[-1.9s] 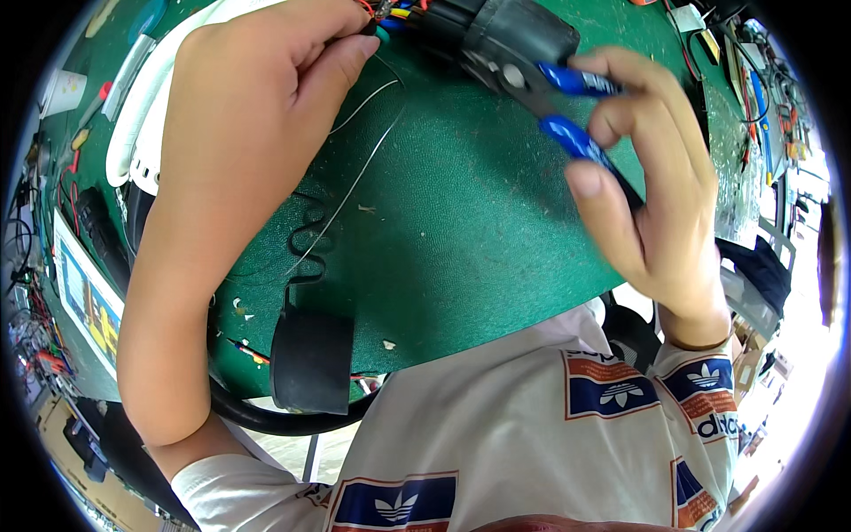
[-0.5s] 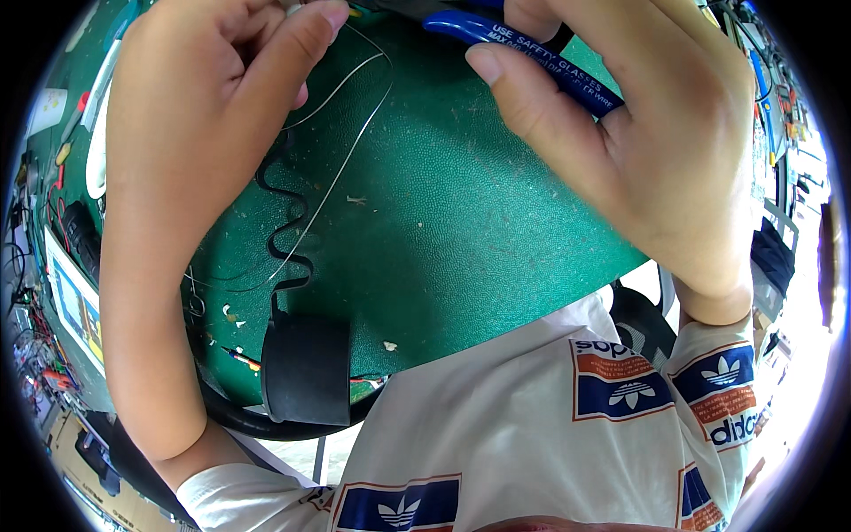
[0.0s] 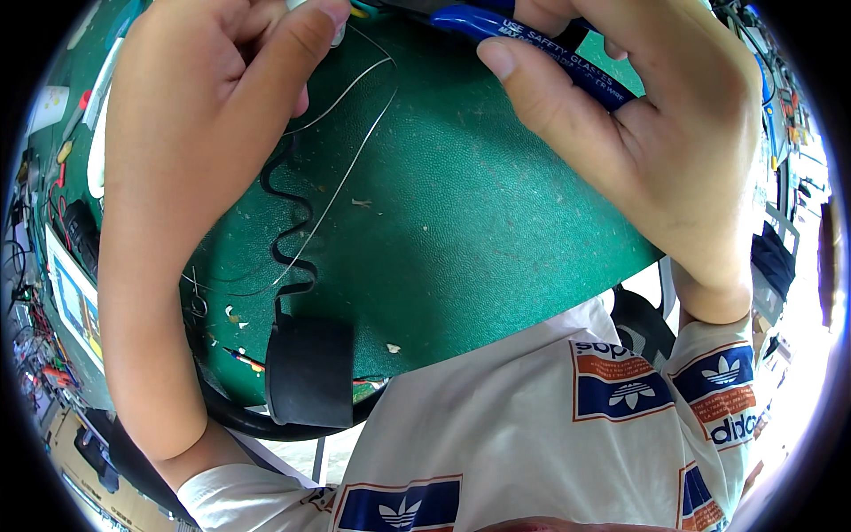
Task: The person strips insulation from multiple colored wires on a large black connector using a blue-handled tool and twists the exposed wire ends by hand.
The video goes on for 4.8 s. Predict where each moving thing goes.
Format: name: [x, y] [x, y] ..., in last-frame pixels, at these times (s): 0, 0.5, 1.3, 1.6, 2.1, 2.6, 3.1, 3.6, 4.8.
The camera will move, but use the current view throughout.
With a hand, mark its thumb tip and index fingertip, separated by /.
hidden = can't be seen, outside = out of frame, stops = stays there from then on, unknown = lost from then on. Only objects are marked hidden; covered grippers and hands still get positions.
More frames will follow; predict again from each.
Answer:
blue-handled wire cutters: [476, 13] [466, 2] [553, 163] [607, 145] stops
left hand: [342, 6]/[336, 10] [324, 6]/[316, 15] [335, 29]/[322, 11] [332, 33]/[333, 5] outside outside outside outside outside
right hand: [502, 112]/[550, 67] [501, 91]/[549, 52] [584, 209]/[607, 176] [597, 148]/[622, 73] outside outside outside outside outside

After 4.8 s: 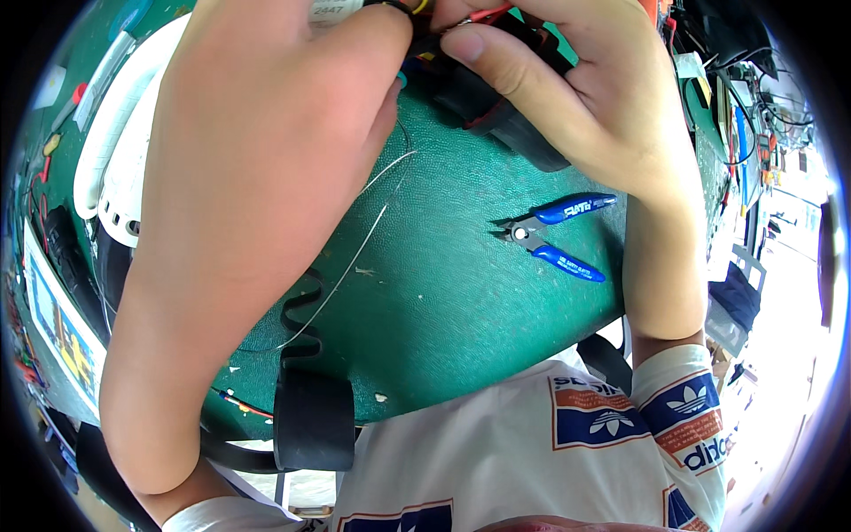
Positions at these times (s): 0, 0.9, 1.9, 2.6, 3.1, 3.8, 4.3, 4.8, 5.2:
black connector with colored wires: [472, 97] [479, 97] [479, 92] [474, 97] [467, 94] [475, 65] [382, 8] outside [337, 1]
left hand: [362, 97]/[371, 67] [370, 67]/[380, 46] [376, 49]/[377, 21] [370, 67]/[371, 39] [383, 72]/[379, 44] [368, 91]/[375, 60] [280, 64]/[281, 39] [292, 28]/[273, 16] [298, 27]/[278, 12]
right hand: [461, 50]/[464, 26] [469, 40]/[463, 23] [478, 44]/[461, 13] [467, 50]/[458, 23] [459, 60]/[449, 35] [597, 226]/[623, 191] [580, 230]/[599, 193] [335, 8]/outside [334, 4]/outside

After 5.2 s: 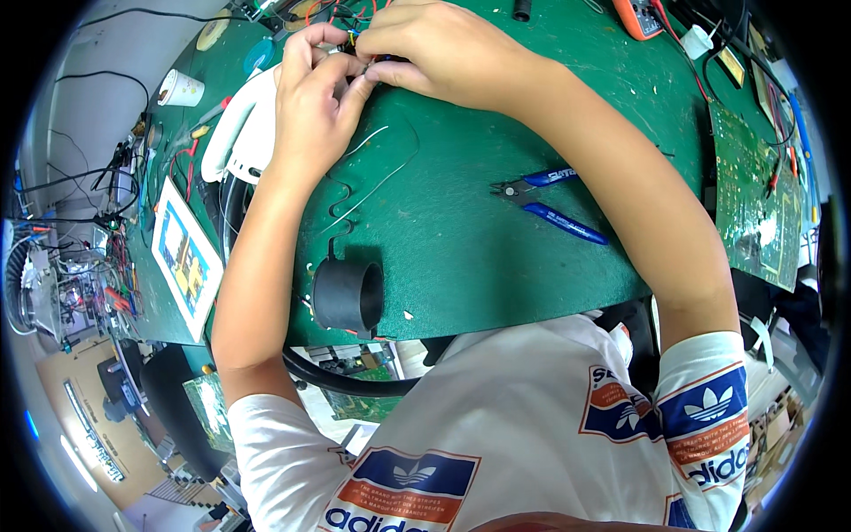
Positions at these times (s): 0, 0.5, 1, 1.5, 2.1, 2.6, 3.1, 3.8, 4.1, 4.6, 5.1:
black connector with colored wires: [386, 63] [394, 56] [411, 77] [412, 77] [414, 76] [419, 80] [421, 82] [410, 77] [417, 79] [426, 82] [424, 83]
left hand: [372, 77]/[358, 70] [366, 77]/[361, 61] [367, 71]/[361, 61] [365, 70]/[359, 59] [379, 68]/[364, 53] [377, 65]/[370, 51] [372, 62]/[359, 58] [364, 91]/[359, 96] [375, 81]/[379, 90] [378, 72]/[385, 88] [377, 73]/[392, 88]
right hand: [378, 67]/[381, 58] [381, 60]/[387, 52] [385, 49]/[380, 38] [382, 50]/[383, 41] [389, 57]/[389, 47] [393, 49]/[387, 41] [391, 56]/[393, 46] [383, 58]/[393, 49] [384, 58]/[386, 53] stops

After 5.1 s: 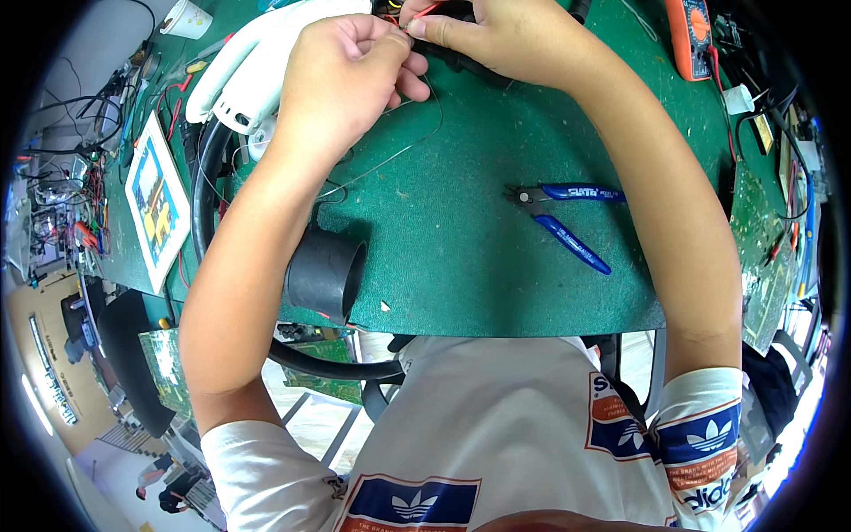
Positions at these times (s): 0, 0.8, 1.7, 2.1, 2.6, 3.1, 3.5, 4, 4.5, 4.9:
left hand: [406, 35]/[417, 55] [404, 37]/[410, 50] [415, 31]/[421, 48] [410, 34]/[418, 48] [414, 36]/[423, 52] [408, 38]/[413, 60] [409, 37]/[412, 53] [409, 37]/[417, 56] [396, 36]/[388, 44] [384, 39]/[376, 40]

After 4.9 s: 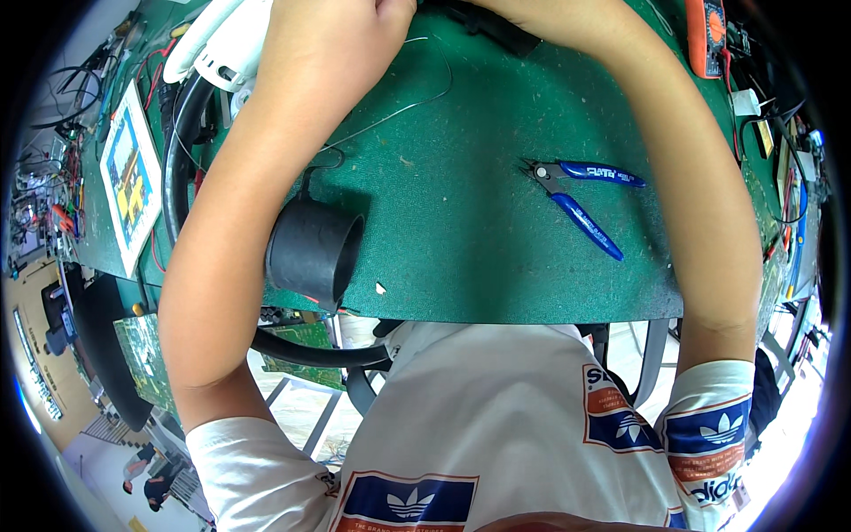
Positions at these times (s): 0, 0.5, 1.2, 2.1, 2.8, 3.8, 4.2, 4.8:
blue-handled wire cutters: [564, 184] [564, 184] [564, 184] [564, 184] [564, 184] [496, 21] [501, 4] outside
black connector with colored wires: [484, 24] [481, 25] [478, 21] [469, 6] outside outside outside outside
left hand: outside outside outside [400, 2]/outside outside stops
right hand: outside outside outside outside [605, 223]/[619, 132] [513, 74]/[526, 3] [523, 86]/[508, 18] [529, 66]/[509, 9]

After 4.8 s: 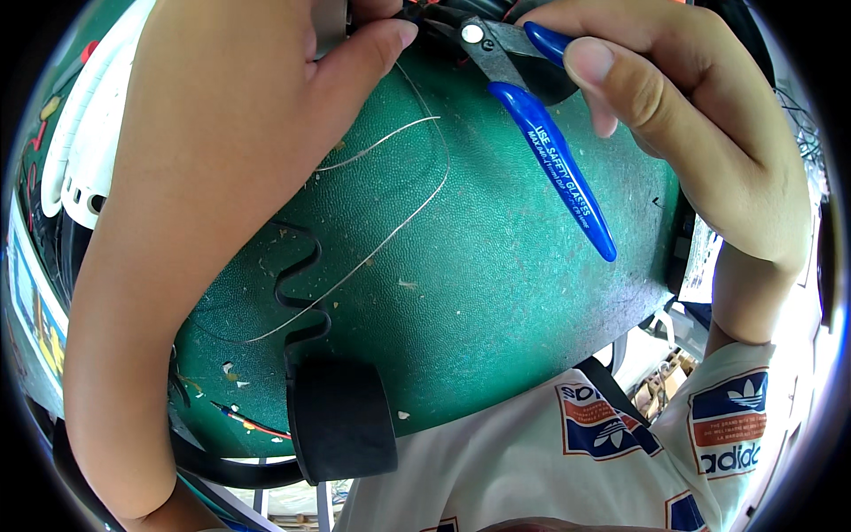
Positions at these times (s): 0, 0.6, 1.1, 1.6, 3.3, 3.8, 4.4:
blue-handled wire cutters: [520, 69] [511, 71] [510, 54] [516, 52] [497, 62] [480, 89] [472, 88]
black connector with colored wires: [505, 16] [496, 13] outside outside [452, 13] [446, 5] [436, 9]
left hand: [400, 46]/[384, 24] [382, 52]/[366, 29] [416, 41]/[430, 12] [375, 45]/[374, 22] [357, 69]/[371, 45] [347, 63]/[357, 35] [369, 65]/[394, 33]
right hand: [571, 195]/[542, 87] [583, 182]/[554, 88] [595, 151]/[567, 65] [592, 131]/[565, 58] [554, 126]/[566, 93] [466, 74]/[505, 63] [512, 81]/[484, 59]

